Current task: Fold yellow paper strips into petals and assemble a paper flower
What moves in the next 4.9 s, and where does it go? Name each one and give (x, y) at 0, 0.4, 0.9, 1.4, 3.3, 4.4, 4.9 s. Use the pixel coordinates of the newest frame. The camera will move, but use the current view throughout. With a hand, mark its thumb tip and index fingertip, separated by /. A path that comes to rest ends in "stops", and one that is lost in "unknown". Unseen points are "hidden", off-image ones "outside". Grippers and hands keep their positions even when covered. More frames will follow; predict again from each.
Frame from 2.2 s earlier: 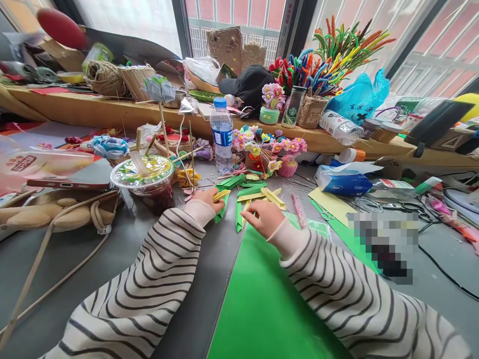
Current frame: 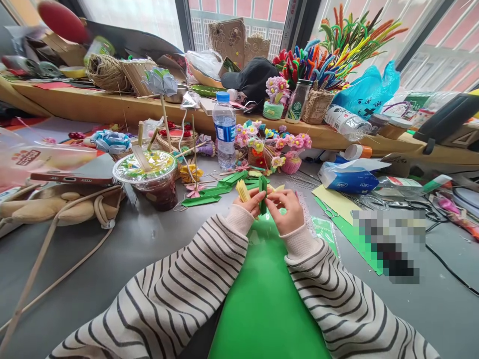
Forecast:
bunch of folded yellow paper strips: (242, 191) (245, 192) (252, 196) (254, 199) (215, 192) (239, 187) (242, 189)
bunch of folded green paper strips: (263, 195) (265, 195) (270, 201) (268, 212) (217, 199) (256, 203) (260, 201)
folded green paper strip: (216, 190) (216, 190) (216, 190) (216, 190) hidden (271, 193) (267, 198)
left hand: (268, 192)/(270, 192) (269, 195)/(271, 195) (277, 201)/(277, 203) (279, 205)/(277, 214) (210, 197)/(208, 194) (263, 191)/(264, 193) (267, 195)/(263, 197)
right hand: (269, 201)/(267, 200) (268, 200)/(265, 199) (273, 194)/(276, 193) (271, 198)/(267, 188) (260, 207)/(262, 215) (273, 194)/(271, 194) (269, 198)/(267, 198)

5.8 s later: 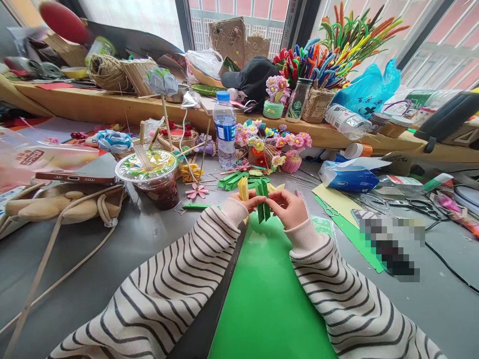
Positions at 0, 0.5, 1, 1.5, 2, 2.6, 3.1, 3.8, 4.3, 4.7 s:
bunch of folded yellow paper strips: (244, 189) (248, 194) (249, 194) (251, 198) (240, 187) (218, 202) (243, 180) (239, 185) (243, 187) (246, 189)
bunch of folded green paper strips: (263, 201) (265, 201) (265, 204) (265, 209) (254, 194) (253, 193) (253, 191) (253, 193) (257, 198) (259, 201)
folded green paper strip: (196, 206) (196, 206) (196, 206) (196, 206) (196, 206) (217, 209) (267, 187) (274, 186) (272, 189) hidden
left hand: (269, 197)/(265, 198) (273, 202)/(270, 199) (272, 201)/(272, 199) (274, 206)/(272, 207) (263, 191)/(259, 197) (210, 208)/(209, 204) (267, 188)/(261, 197) (263, 189)/(264, 189) (262, 189)/(264, 191) (265, 194)/(252, 204)
right hand: (266, 199)/(268, 199) (268, 195)/(270, 198) (268, 197)/(268, 200) (266, 201)/(271, 201) (271, 193)/(266, 203) (265, 197)/(262, 213) (265, 200)/(265, 196) (270, 197)/(268, 199) (269, 199)/(274, 205) (262, 207)/(261, 209)

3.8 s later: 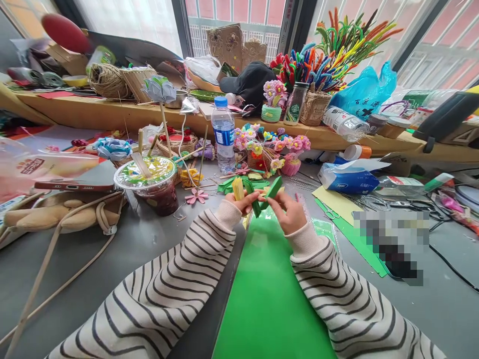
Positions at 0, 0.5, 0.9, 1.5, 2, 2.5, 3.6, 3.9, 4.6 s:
bunch of folded yellow paper strips: (238, 189) (242, 191) (245, 193) (246, 195) (245, 194) (259, 205) (253, 201) (254, 204) (256, 203)
bunch of folded green paper strips: (253, 197) (256, 202) (259, 205) (259, 205) (257, 204) (263, 217) (265, 208) stops
left hand: (262, 193)/(264, 193) (261, 193)/(264, 195) (264, 198)/(252, 208) (266, 200)/(260, 209) (266, 199)/(265, 207) (276, 211)/(272, 220) (274, 212)/(276, 216) (273, 218)/(277, 226) (275, 211)/(276, 219)
right hand: (269, 201)/(268, 203) (269, 203)/(274, 209) (262, 211)/(261, 213) (262, 208)/(260, 212) (265, 206)/(267, 208) (269, 203)/(262, 197) (271, 204)/(267, 196) (270, 210)/(261, 204) (268, 204)/(268, 207)

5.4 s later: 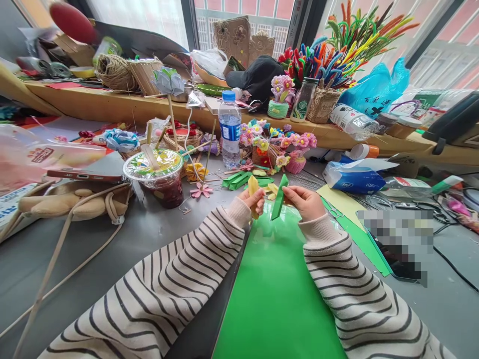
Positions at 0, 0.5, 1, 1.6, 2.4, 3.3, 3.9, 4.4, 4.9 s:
bunch of folded yellow paper strips: (253, 188) (260, 195) (261, 193) (267, 199) (269, 198) (272, 203) stops
bunch of folded green paper strips: (279, 197) (275, 200) (273, 200) (271, 203) (268, 208) (271, 215) stops
left hand: (266, 190)/(263, 195) (262, 183)/(272, 189) (266, 189)/(271, 191) (271, 195)/(277, 196) (275, 199)/(277, 206) (284, 211)/(284, 212) (283, 208)/(280, 200) (285, 209)/(280, 215) (285, 210)/(285, 217)
right hand: (283, 190)/(282, 192) (279, 193)/(278, 195) (276, 194)/(276, 196) (273, 196)/(274, 197) (272, 199)/(277, 200) (273, 197)/(272, 202) (274, 196)/(272, 199) (279, 192)/(267, 200) (279, 195)/(270, 204)

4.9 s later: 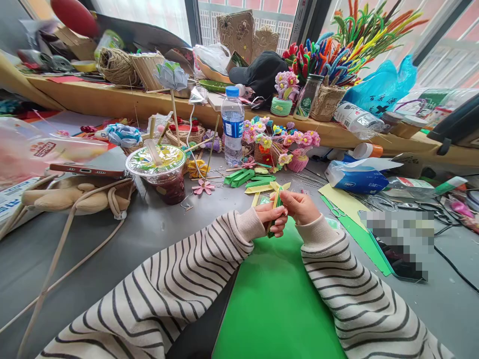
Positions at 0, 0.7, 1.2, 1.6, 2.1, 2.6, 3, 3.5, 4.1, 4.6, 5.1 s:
bunch of folded yellow paper strips: (276, 199) (273, 200) (281, 194) (275, 199) (275, 199) (271, 196) (259, 188) (260, 189) (256, 188) (284, 189) (285, 191)
bunch of folded green paper strips: (274, 211) (275, 198) (275, 215) (272, 220) (273, 209) (274, 199) (266, 189) (250, 189) (253, 191) (258, 181) (257, 181)
left hand: (287, 208)/(286, 215) (289, 205)/(282, 205) (283, 211)/(287, 217) (297, 227)/(286, 240) (293, 215)/(286, 217) (280, 203)/(285, 204) (259, 187)/(259, 187) (253, 192)/(247, 186) (253, 187)/(253, 185) (269, 199)/(265, 189) (259, 186)/(247, 185)
right hand: (281, 192)/(272, 202) (276, 194)/(274, 205) (281, 195)/(274, 203) (273, 204)/(273, 217) (274, 204)/(276, 215) (268, 202)/(265, 200) (274, 195)/(272, 183) (282, 189)/(276, 192) (280, 190)/(275, 195) (285, 189)/(284, 193) (284, 193)/(286, 194)

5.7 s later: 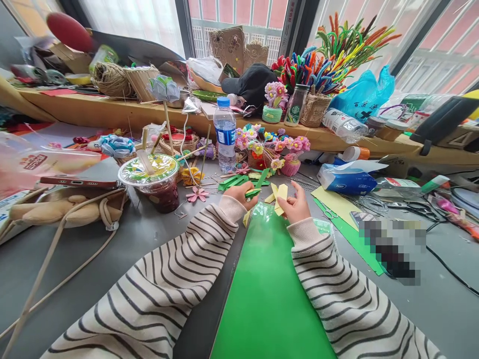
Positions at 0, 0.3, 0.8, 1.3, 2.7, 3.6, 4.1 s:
bunch of folded yellow paper strips: (281, 199) (276, 190) (276, 190) (276, 190) hidden hidden hidden
bunch of folded green paper strips: (257, 186) (269, 200) (273, 205) (272, 203) (269, 200) (272, 194) (271, 195)
pile of folded green paper strips: (233, 182) (233, 182) (239, 182) (241, 184) (243, 187) (260, 185) (262, 193)
left hand: (259, 195)/(253, 195) (263, 213)/(258, 208) (237, 181)/(231, 179) (242, 188)/(233, 186) (243, 197)/(235, 195) (261, 189)/(255, 193) (270, 195)/(264, 204)
right hand: (277, 197)/(290, 183) (282, 189)/(272, 201) (274, 199)/(268, 202) (273, 199)/(275, 209) (272, 197)/(275, 206) (277, 194)/(276, 201) (274, 197)/(275, 201)

